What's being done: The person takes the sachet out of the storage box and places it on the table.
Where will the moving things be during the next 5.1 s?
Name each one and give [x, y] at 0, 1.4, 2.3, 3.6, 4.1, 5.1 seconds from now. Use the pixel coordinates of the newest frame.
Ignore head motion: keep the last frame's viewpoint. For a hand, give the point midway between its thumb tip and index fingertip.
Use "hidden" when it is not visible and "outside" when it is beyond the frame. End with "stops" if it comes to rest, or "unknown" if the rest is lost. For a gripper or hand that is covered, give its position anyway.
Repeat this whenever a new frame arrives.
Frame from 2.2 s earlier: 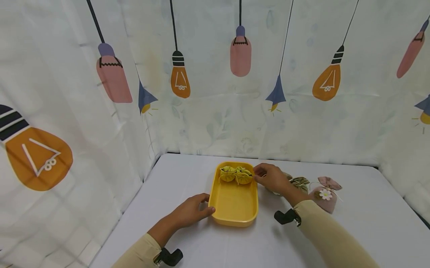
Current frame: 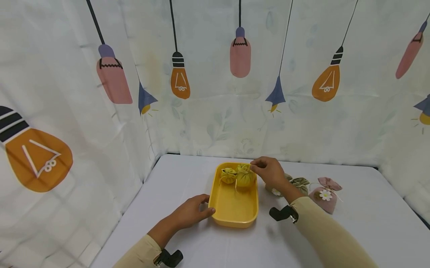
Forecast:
yellow fabric sachet: [245, 177] [268, 172] [285, 179] [297, 189] [298, 192] [302, 211]
right hand: [244, 168] [269, 162] [289, 168] [303, 179] [305, 183] [287, 178]

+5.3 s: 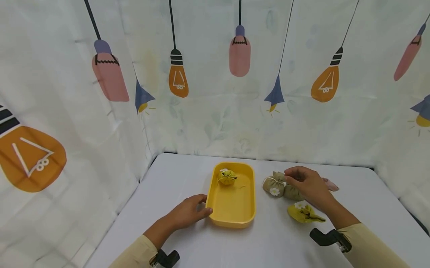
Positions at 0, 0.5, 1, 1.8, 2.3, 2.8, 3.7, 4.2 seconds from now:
yellow fabric sachet: [227, 177] [227, 177] [227, 177] [227, 177] [227, 177] [227, 177] [226, 178] [236, 188]
right hand: [280, 178] [262, 177] [252, 177] [243, 178] [237, 178] [232, 179] [228, 182] [233, 179]

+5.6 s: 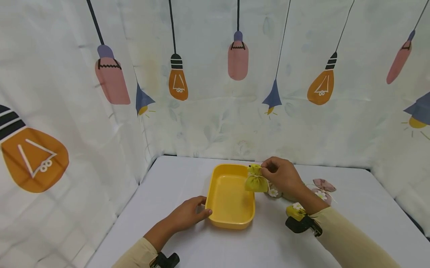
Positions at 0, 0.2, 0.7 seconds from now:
yellow fabric sachet: [256, 180] [263, 182] [272, 185]
right hand: [256, 171] [262, 173] [272, 176]

